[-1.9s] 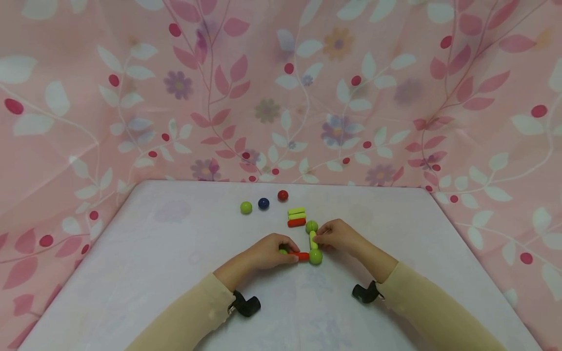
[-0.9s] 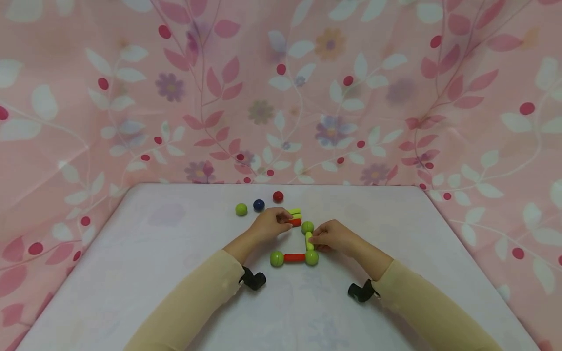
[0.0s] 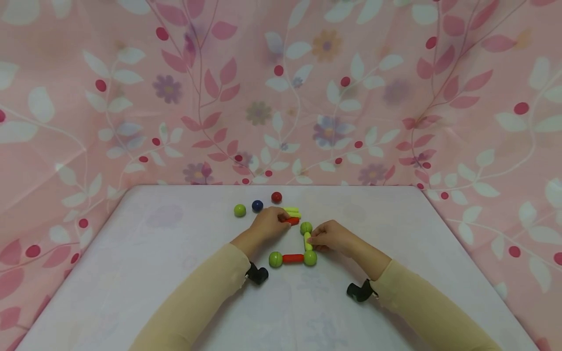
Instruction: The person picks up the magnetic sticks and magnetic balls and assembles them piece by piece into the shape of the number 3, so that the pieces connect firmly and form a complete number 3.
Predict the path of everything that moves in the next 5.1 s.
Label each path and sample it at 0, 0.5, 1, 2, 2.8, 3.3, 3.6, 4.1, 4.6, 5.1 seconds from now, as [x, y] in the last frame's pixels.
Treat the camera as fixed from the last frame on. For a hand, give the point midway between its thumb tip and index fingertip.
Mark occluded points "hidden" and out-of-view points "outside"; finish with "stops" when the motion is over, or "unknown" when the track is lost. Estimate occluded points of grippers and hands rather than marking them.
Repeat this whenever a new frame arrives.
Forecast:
red magnetic stick: [292, 221] [290, 218] [291, 216] [292, 214] [303, 214] stops
left hand: [288, 223] [287, 221] [290, 220] [291, 216] [301, 215] stops
right hand: [307, 243] [306, 243] [307, 244] [307, 245] [306, 245] [307, 245] [306, 245] [306, 245] [307, 236] [302, 231]

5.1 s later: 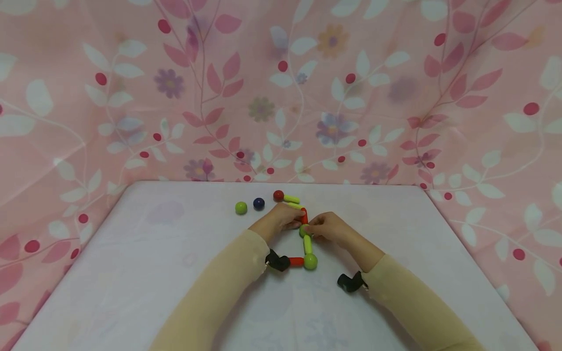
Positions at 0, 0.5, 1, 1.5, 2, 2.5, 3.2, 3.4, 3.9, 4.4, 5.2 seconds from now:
red magnetic ball: [278, 196] [278, 196] [278, 196] [278, 196] [278, 196] [281, 196] [280, 200] [279, 199] [278, 201] [275, 204] [270, 210]
left hand: [302, 215] [301, 218] [288, 212] [283, 198] [280, 188] [283, 197] [280, 203] [279, 204] [279, 204] [281, 203] [270, 212]

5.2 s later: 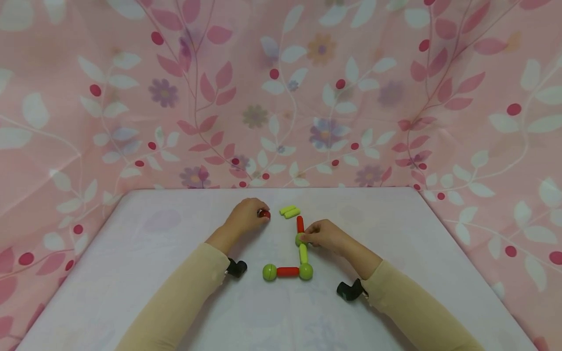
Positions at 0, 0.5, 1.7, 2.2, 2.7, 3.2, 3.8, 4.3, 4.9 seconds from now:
red magnetic ball: [265, 214] [268, 217] [294, 211] [295, 212] stops
left hand: [266, 216] [269, 219] [294, 210] [295, 210] [295, 211] [295, 212] [295, 215] stops

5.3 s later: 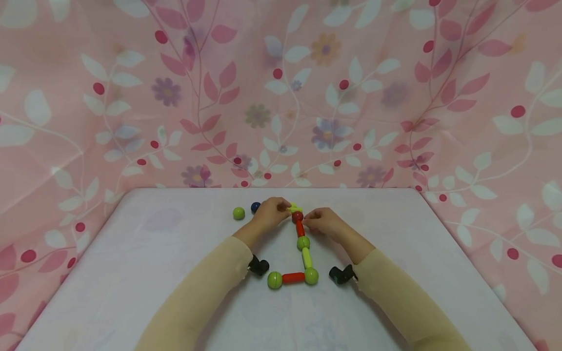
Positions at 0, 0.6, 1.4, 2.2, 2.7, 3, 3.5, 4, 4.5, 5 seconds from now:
yellow-green magnetic stick: [294, 210] [293, 210] [293, 210] [289, 213] [285, 219] stops
left hand: [289, 211] [287, 210] [288, 213] [282, 213] [277, 218] [277, 219] [277, 220] [272, 217] [259, 202] [255, 202]

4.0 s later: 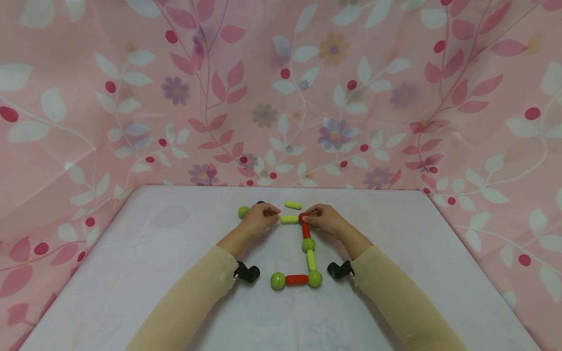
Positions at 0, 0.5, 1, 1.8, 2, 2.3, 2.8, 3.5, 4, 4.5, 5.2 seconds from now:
dark blue magnetic ball: [261, 203] [261, 204] [262, 206] [262, 205] [262, 206] [266, 208] [268, 210] [273, 219] stops
left hand: [277, 216] [264, 201] [261, 201] [262, 206] [263, 206] [266, 208] [269, 211] [274, 219] stops

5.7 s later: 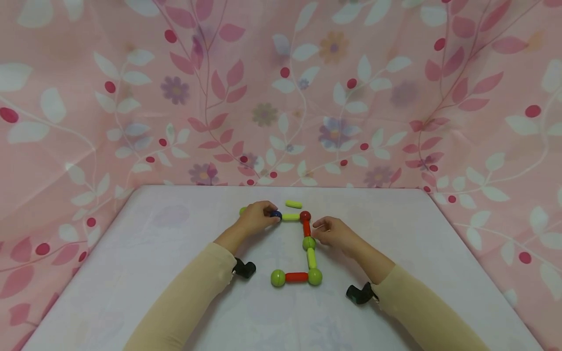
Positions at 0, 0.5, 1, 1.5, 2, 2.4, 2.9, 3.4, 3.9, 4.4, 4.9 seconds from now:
yellow-green magnetic stick: [293, 204] [293, 204] [293, 204] [293, 204] [294, 204] [295, 204] [293, 204] [287, 224] [290, 240] [295, 241] [295, 242]
left hand: [277, 216] [279, 209] [284, 201] [289, 201] [289, 204] [290, 204] [288, 205] [282, 225] [285, 241] stops

